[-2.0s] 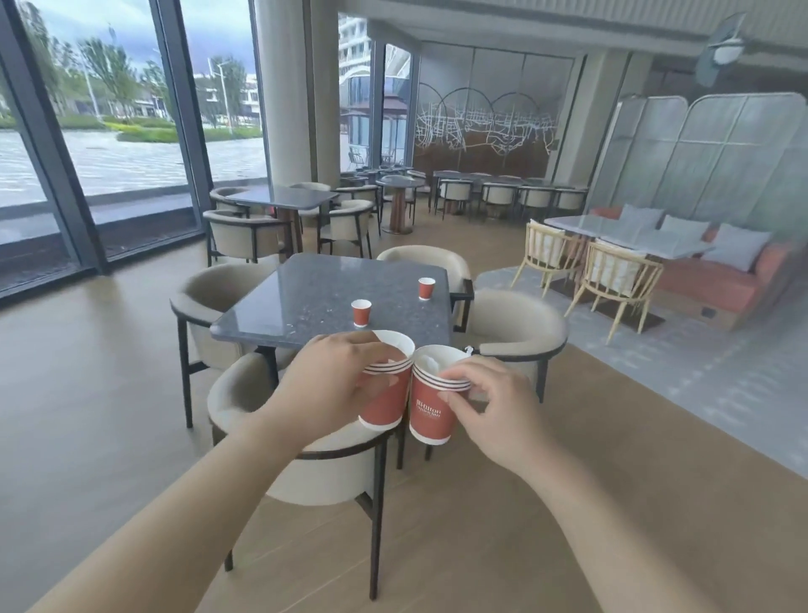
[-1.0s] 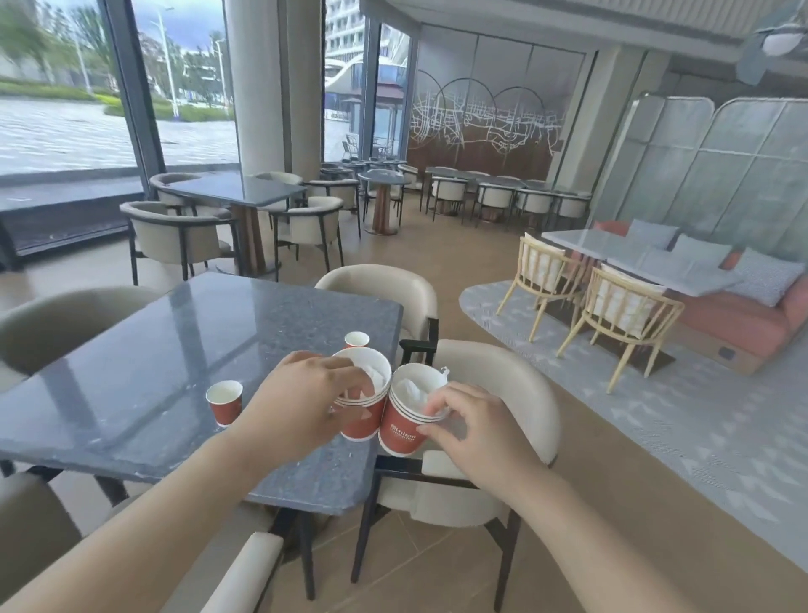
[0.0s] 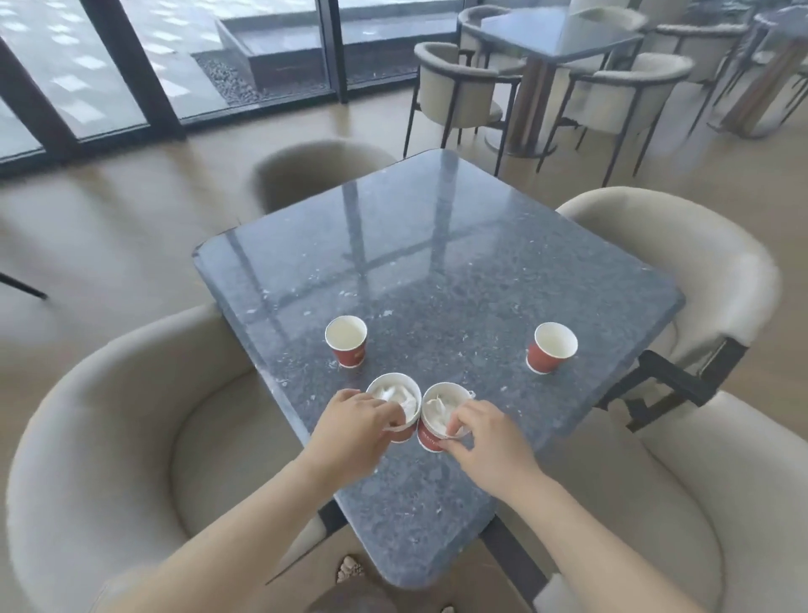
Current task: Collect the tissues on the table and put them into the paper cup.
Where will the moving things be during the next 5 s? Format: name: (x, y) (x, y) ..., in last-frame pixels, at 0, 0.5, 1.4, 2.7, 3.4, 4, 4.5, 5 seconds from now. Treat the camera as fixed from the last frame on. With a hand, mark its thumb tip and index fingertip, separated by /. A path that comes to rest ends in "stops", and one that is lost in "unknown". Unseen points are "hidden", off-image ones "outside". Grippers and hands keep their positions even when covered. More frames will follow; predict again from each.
stack of red paper cups with tissues: (395, 404) (371, 399) (365, 381) (398, 315) (361, 359) (371, 357) (413, 358) (494, 335)
stack of red paper cups with tissues: (443, 415) (413, 402) (425, 374) (425, 374) (425, 374) (420, 376) (460, 354) (561, 324)
single red paper cup: (347, 341) (347, 341) (347, 341) (367, 368) (364, 379) hidden hidden hidden
left hand: (387, 431)/(393, 427) (351, 432)/(362, 426) (356, 379)/(356, 373) (352, 376)/(371, 372) (350, 367)/(347, 337) (383, 373)/(384, 335) (415, 373)/(426, 335) (497, 350)/(510, 315)
right hand: (443, 440)/(450, 436) (418, 421)/(422, 418) (375, 400)/(375, 379) (409, 320)/(406, 318) (372, 365)/(367, 369) (408, 394)/(410, 354) (451, 375)/(451, 330) (544, 338)/(561, 298)

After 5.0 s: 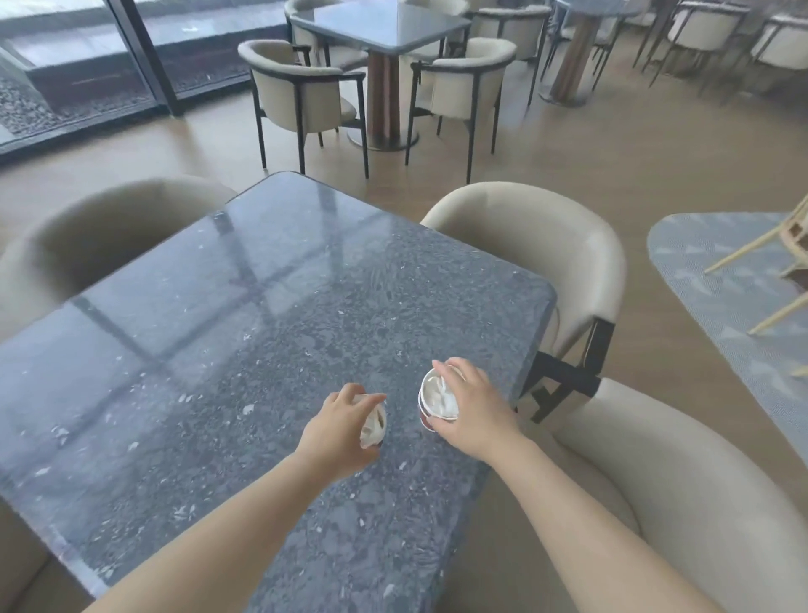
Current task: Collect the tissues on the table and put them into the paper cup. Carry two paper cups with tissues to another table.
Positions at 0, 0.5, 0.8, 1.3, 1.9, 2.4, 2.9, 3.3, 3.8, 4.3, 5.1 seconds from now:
stack of red paper cups with tissues: (371, 423) (368, 430) (328, 429) outside hidden hidden hidden hidden outside outside outside
stack of red paper cups with tissues: (438, 397) (416, 416) (374, 425) outside hidden hidden hidden hidden outside outside outside
left hand: (378, 442)/(385, 391) (371, 449)/(384, 395) (341, 444)/(333, 383) outside unknown
right hand: (426, 414)/(434, 358) (408, 439)/(407, 382) (362, 449)/(358, 384) outside unknown

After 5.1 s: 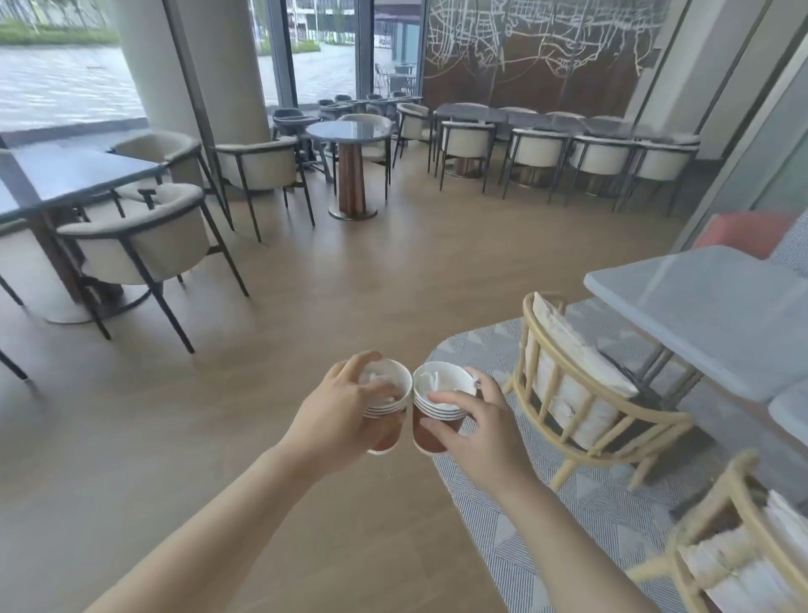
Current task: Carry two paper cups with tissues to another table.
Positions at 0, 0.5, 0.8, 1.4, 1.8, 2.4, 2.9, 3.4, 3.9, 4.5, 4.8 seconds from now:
stack of red paper cups with tissues: (384, 402) (436, 247) (449, 210) (474, 150) (509, 140) (527, 129) (565, 133) (594, 127) (628, 118) (679, 118) (695, 122)
stack of red paper cups with tissues: (442, 403) (466, 254) (472, 213) (489, 154) (522, 144) (538, 133) (574, 138) (605, 130) (639, 120) (687, 121) (704, 124)
left hand: (405, 414)/(403, 395) (446, 255)/(447, 245) (458, 211)/(455, 212) (479, 150)/(476, 151) (513, 143)/(514, 140) (530, 132)/(531, 128) (565, 136)/(569, 134) (595, 131)/(597, 128) (629, 121)/(631, 118) (679, 122)/(682, 117) (696, 126)/(699, 122)
right hand: (422, 425)/(425, 401) (454, 261)/(457, 249) (464, 217)/(466, 208) (484, 158)/(487, 150) (518, 146)/(522, 141) (534, 136)/(537, 130) (569, 141)/(573, 137) (600, 132)/(604, 129) (634, 122)/(638, 119) (682, 123)/(686, 121) (699, 126)/(702, 124)

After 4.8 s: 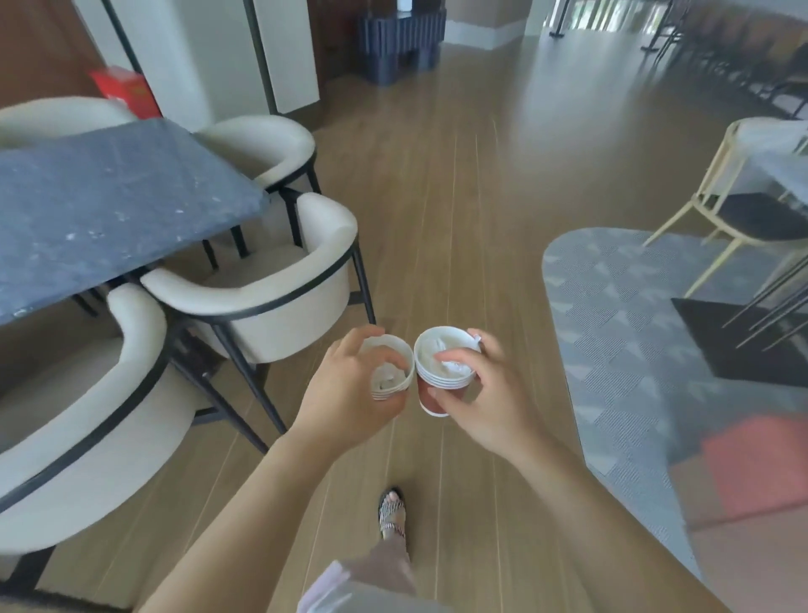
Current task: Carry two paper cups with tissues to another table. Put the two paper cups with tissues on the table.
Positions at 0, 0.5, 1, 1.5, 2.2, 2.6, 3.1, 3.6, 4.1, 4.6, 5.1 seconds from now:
stack of red paper cups with tissues: (386, 368) (438, 162) (445, 96) (434, 57) (424, 29) (415, 15) (423, 1) outside outside outside outside
stack of red paper cups with tissues: (446, 368) (476, 171) (467, 98) (452, 57) (436, 28) (426, 14) (432, 3) outside outside outside outside
left hand: (408, 396)/(410, 367) (446, 177)/(450, 159) (451, 102)/(451, 91) (439, 62)/(439, 54) (429, 33)/(428, 27) (419, 18)/(419, 13) (427, 4)/(426, 0) outside outside outside outside
right hand: (430, 392)/(434, 363) (467, 182)/(472, 167) (462, 107)/(462, 96) (448, 63)/(449, 54) (434, 33)/(433, 27) (424, 19)/(424, 13) (431, 6)/(430, 5) outside outside outside outside

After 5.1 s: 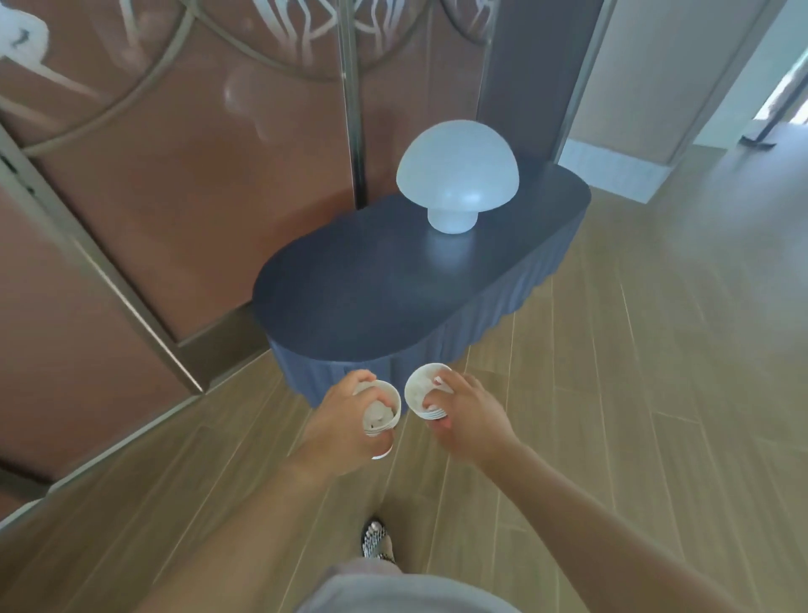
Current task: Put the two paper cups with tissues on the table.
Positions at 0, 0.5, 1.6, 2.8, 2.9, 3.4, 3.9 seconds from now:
stack of red paper cups with tissues: (379, 412) (369, 299) (361, 258) (361, 256) (360, 257) (356, 246) (356, 243)
stack of red paper cups with tissues: (431, 392) (399, 292) (379, 248) (386, 247) (387, 248) (380, 238) (379, 238)
left hand: (393, 436)/(394, 405) (379, 313)/(378, 297) (368, 264)/(364, 256) (369, 266)/(369, 256) (369, 267)/(372, 258) (358, 260)/(369, 247) (358, 251)/(365, 245)
right hand: (429, 415)/(424, 399) (404, 305)/(398, 302) (387, 253)/(383, 253) (400, 257)/(384, 253) (401, 258)/(384, 254) (398, 255)/(384, 245) (398, 251)/(381, 242)

